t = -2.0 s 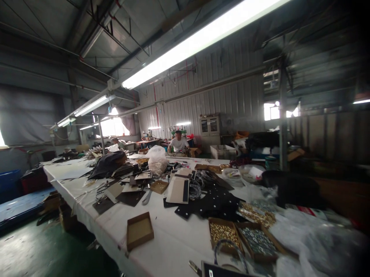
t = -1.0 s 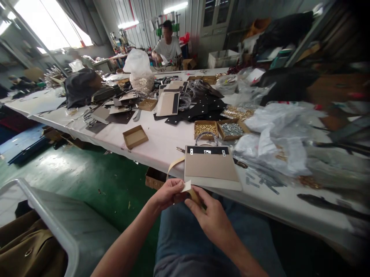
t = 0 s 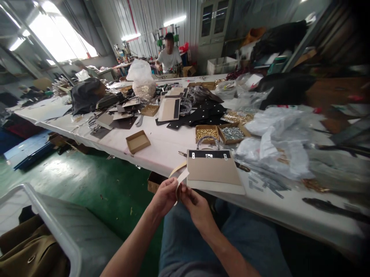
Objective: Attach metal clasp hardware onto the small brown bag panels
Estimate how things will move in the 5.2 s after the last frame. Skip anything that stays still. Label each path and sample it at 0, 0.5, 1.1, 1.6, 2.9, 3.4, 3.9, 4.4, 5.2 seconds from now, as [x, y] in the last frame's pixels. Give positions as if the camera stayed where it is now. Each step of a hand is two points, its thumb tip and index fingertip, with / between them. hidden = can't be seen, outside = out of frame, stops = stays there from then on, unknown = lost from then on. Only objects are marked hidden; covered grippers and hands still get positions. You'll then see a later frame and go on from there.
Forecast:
roll of beige tape with loose strip: [181, 182] [194, 179] [204, 173] [207, 149] [203, 153] [183, 173] [178, 173] [183, 165] [186, 154]
left hand: [177, 181]/[182, 190] [189, 179]/[185, 184] [199, 172]/[195, 176] [206, 150]/[198, 154] [203, 153]/[198, 155] [204, 151]/[197, 154] [199, 155]/[195, 156] [204, 152]/[198, 154] [188, 156]/[185, 161]
right hand: [182, 192]/[179, 195] [207, 181]/[210, 178] [212, 168]/[212, 171] [213, 151]/[212, 146] [207, 153]/[207, 154] [206, 156]/[208, 157] [205, 157]/[208, 157] [208, 157]/[209, 157] [201, 165]/[203, 155]

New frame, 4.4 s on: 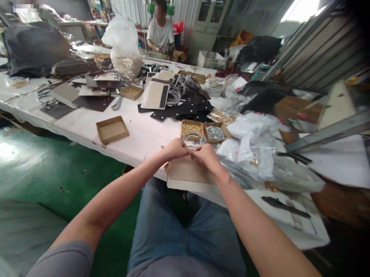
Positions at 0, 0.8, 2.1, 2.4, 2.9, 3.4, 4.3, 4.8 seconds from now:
roll of beige tape with loose strip: [166, 163] [172, 153] [175, 159] [174, 159] [174, 158] [174, 159] [158, 169] [159, 172]
left hand: [192, 151]/[185, 154] [175, 156]/[171, 161] [174, 164]/[172, 173] [177, 163]/[177, 171] [177, 163]/[177, 170] [175, 164]/[176, 171] [175, 165]/[175, 173] [183, 168]/[182, 169]
right hand: [192, 155]/[193, 155] [186, 165]/[189, 153] [181, 150]/[179, 143] [177, 148]/[176, 144] [176, 148]/[176, 146] [173, 149]/[175, 147] [174, 157]/[170, 151] [174, 156]/[169, 150]

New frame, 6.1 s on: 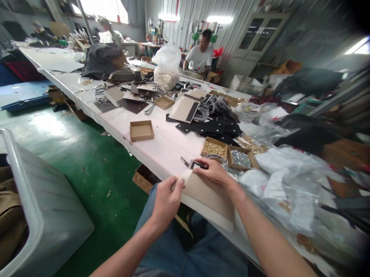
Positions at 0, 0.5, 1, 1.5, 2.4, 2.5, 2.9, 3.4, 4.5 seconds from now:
brown bag panel with beige back and handle: [209, 194] [213, 189] [213, 189] [213, 189] [208, 187] [207, 187] [206, 186] [207, 185] [204, 186]
roll of beige tape with loose strip: [185, 177] [198, 176] [235, 193] [237, 196] [228, 191] [227, 191] [229, 191] [231, 190] [188, 193]
left hand: [184, 179]/[184, 192] [194, 184]/[189, 193] [237, 198]/[229, 208] [236, 199]/[229, 208] [232, 197]/[228, 205] [230, 197]/[227, 204] [230, 197]/[228, 206] [228, 197]/[225, 206] [234, 199]/[225, 200]
right hand: [194, 169]/[192, 161] [210, 156]/[206, 154] [249, 202]/[243, 193] [246, 192]/[243, 188] [237, 182]/[232, 177] [236, 182]/[232, 177] [233, 180]/[233, 174] [233, 182]/[232, 182] [230, 189]/[229, 186]

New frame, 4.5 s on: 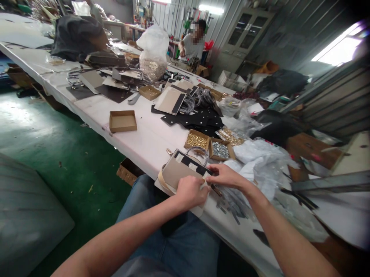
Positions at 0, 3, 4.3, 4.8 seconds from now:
brown bag panel with beige back and handle: [183, 177] [189, 184] [197, 185] [224, 186]
roll of beige tape with loose strip: [168, 185] [174, 152] [172, 135] [180, 138]
left hand: [209, 188]/[202, 189] [182, 165]/[175, 160] [179, 138]/[173, 146] [181, 146]/[169, 116]
right hand: [207, 179]/[207, 176] [208, 172]/[211, 178] [222, 174]/[219, 174] [258, 187]/[253, 187]

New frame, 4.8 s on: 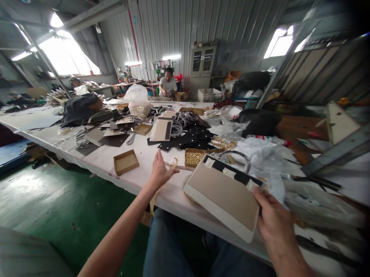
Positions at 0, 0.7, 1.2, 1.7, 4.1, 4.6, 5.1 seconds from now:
brown bag panel with beige back and handle: [224, 195] [235, 214] [190, 165] [188, 177] hidden [82, 110] hidden
roll of beige tape with loose strip: [173, 164] [147, 173] stops
left hand: [177, 170]/[160, 148] [194, 204]/[213, 188] [189, 182]/[188, 179] [184, 191]/[180, 185] unknown
right hand: [253, 187]/[252, 188] [271, 192]/[259, 192] [240, 196]/[249, 173] [242, 195]/[225, 173] unknown

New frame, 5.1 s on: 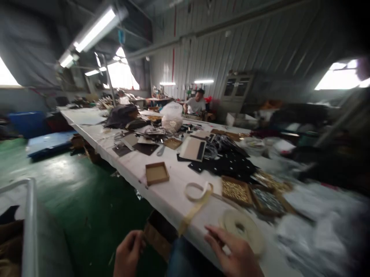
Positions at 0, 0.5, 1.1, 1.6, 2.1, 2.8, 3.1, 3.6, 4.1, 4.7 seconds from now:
roll of beige tape with loose strip: [240, 229] [249, 235] [254, 237] [258, 237] [254, 237] [250, 227] [247, 229] [246, 230] [248, 229] [257, 239]
left hand: [141, 230]/[141, 237] [203, 207]/[204, 196] [196, 202]/[201, 206] [179, 211]/[184, 216] [198, 211]/[198, 196] [182, 221]/[188, 221] [179, 249]/[175, 262] [185, 233]/[182, 253] [192, 243]/[186, 263] outside
right hand: [209, 243]/[206, 233] [253, 263]/[249, 249] [248, 255]/[240, 238] [250, 254]/[241, 239] [247, 254]/[241, 240] [245, 243]/[239, 230] [238, 242]/[236, 228] [206, 266]/[200, 266] outside outside

